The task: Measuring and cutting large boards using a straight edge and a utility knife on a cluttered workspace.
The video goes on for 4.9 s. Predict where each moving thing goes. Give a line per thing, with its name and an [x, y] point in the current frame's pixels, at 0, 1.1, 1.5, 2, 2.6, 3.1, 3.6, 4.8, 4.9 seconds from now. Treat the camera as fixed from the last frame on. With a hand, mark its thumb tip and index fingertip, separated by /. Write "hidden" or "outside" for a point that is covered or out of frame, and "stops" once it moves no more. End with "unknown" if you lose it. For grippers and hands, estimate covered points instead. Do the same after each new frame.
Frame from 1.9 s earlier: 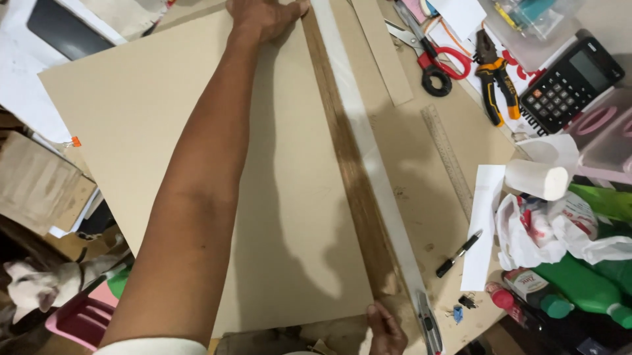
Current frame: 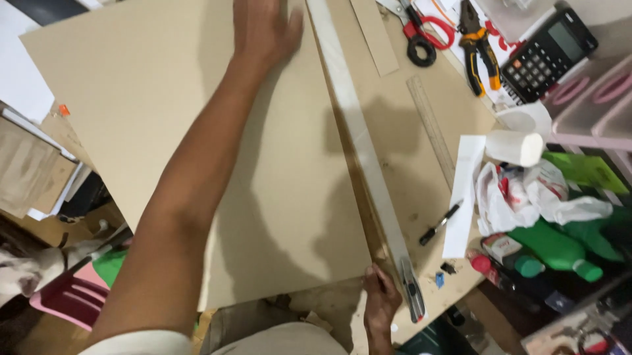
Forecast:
large beige board: [202, 133] [208, 159] [213, 170] [215, 175] [216, 178] [209, 178] stops
long white straight edge: [359, 133] [359, 133] [359, 133] [359, 133] [359, 133] [359, 133] [359, 133] [320, 137] [307, 137]
utility knife: [413, 291] [413, 291] [413, 291] [419, 282] [420, 275] [415, 285] [434, 276] [440, 281] [440, 281]
right hand: [370, 271]/[375, 266] [365, 268]/[370, 258] [386, 287]/[393, 278] [410, 294]/[423, 282] [437, 283]/[450, 282] [406, 310]/[423, 300] [432, 288]/[441, 284] [333, 344]/[346, 322] [322, 345]/[335, 322]

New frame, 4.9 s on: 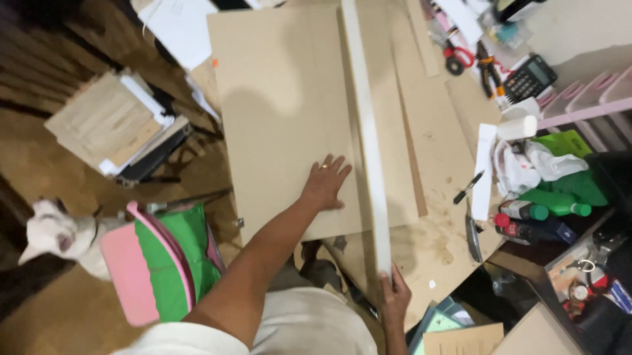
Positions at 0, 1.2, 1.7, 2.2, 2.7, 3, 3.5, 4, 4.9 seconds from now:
long white straight edge: [367, 123] [311, 133] [313, 115] [317, 126] [319, 134] [320, 134] [319, 117] [320, 113] [321, 136]
left hand: [342, 206]/[350, 167] [321, 243]/[319, 193] [328, 236]/[322, 184] [325, 229]/[322, 177] [329, 229]/[324, 177] [332, 228]/[326, 175] [332, 228]/[329, 175] [333, 232]/[331, 181] [329, 248]/[323, 248]
right hand: [383, 273]/[390, 261] [367, 238]/[372, 237] [327, 260]/[338, 245] [389, 233]/[397, 231] [412, 210]/[416, 206] stops

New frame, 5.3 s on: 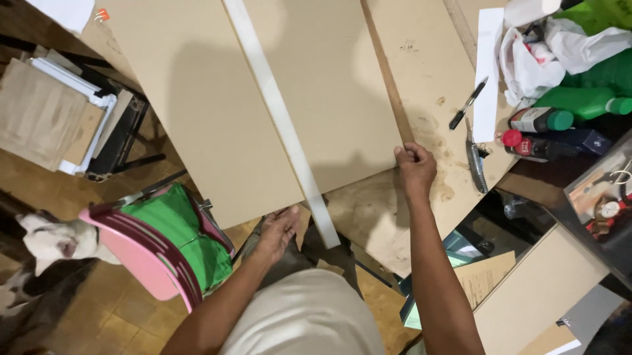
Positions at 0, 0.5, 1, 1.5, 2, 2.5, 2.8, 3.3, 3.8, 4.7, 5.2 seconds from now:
black binder clip: [483, 153] [483, 153] [483, 153] [483, 153] [483, 153] [483, 153] [483, 153] hidden hidden [389, 207] [385, 208]
left hand: [297, 207]/[291, 209] [302, 195]/[295, 199] [302, 194]/[294, 194] [298, 198]/[294, 199] [305, 230]/[304, 229] [284, 204]/[320, 173] stops
right hand: [398, 150]/[405, 146] [398, 148]/[407, 143] [403, 152]/[414, 148] [319, 194]/[320, 195] [320, 195]/[322, 201] [318, 191]/[321, 198] [321, 194]/[322, 198] [493, 153]/[495, 146] [446, 185]/[444, 182] [392, 207]/[396, 206] [389, 210]/[391, 208]

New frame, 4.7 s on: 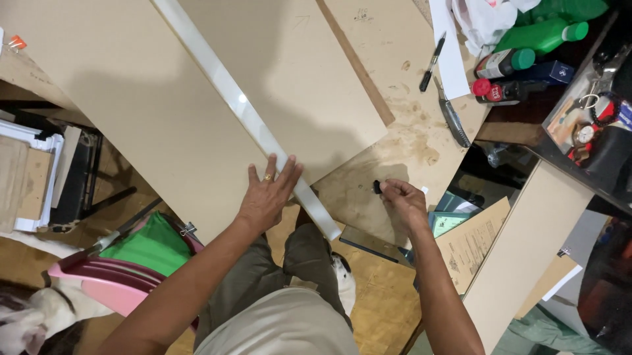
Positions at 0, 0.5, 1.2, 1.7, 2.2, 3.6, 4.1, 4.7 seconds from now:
large beige board: [202, 79] [202, 78] [204, 80] [202, 83] [199, 91] [188, 59] [209, 49] [222, 44]
long white straight edge: [233, 94] [233, 93] [235, 95] [229, 97] [232, 101] [213, 71] [218, 51] [225, 49]
black binder clip: [377, 186] [374, 188] [370, 200] [297, 238] [292, 210] [291, 199] stops
left hand: [273, 206]/[299, 168] [273, 207]/[299, 168] [274, 207]/[299, 169] [273, 207]/[296, 168] [271, 205]/[294, 168] [282, 214]/[298, 166] [300, 166]/[286, 131] [311, 168]/[290, 121]
right hand: [381, 185]/[384, 184] [378, 189]/[380, 186] [369, 206]/[371, 212] [300, 242]/[299, 252] [291, 215]/[288, 222] [311, 286]/[315, 264] unknown

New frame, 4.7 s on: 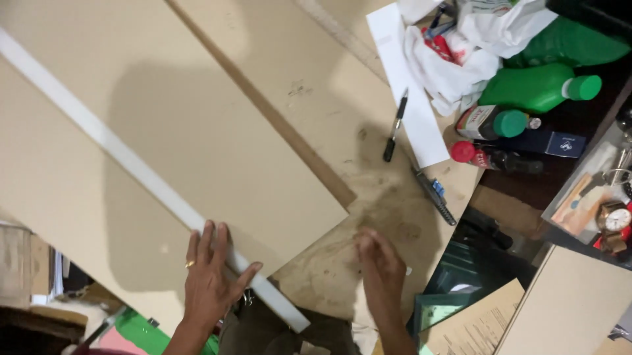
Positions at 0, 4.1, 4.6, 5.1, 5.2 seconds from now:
large beige board: [128, 163] [164, 145] [158, 147] [167, 155] [163, 153]
long white straight edge: [133, 166] [135, 143] [143, 145] [147, 143] [145, 140]
left hand: [258, 268]/[222, 226] outside [15, 12]/outside [47, 73]/outside [52, 81]/outside

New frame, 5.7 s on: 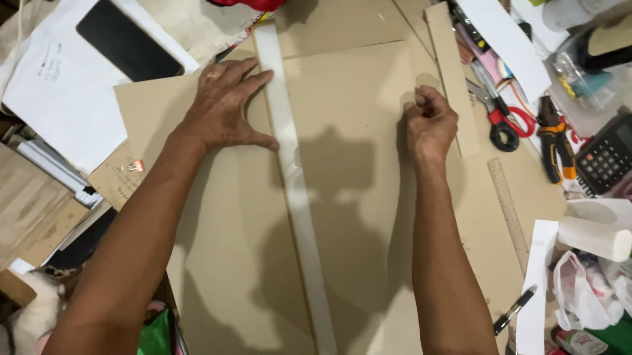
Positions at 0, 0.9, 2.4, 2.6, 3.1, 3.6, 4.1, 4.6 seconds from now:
large beige board: [291, 217] [297, 200] [305, 209] stops
long white straight edge: [298, 202] [285, 195] [270, 200] [268, 200] [265, 202] [265, 201] [267, 200] [266, 213]
left hand: [275, 152]/[269, 75] [275, 76]/[252, 69] [268, 75]/[249, 62] [264, 76]/[249, 63] [259, 77]/[247, 57] [262, 78]/[250, 56] [267, 80]/[248, 72] [304, 71]/[305, 45]
right hand: [411, 103]/[419, 89] [389, 103]/[412, 91] [402, 109]/[406, 100] [402, 111]/[405, 101] [405, 112]/[406, 102] [405, 112]/[407, 102] [404, 112]/[407, 101] [405, 111]/[407, 110]

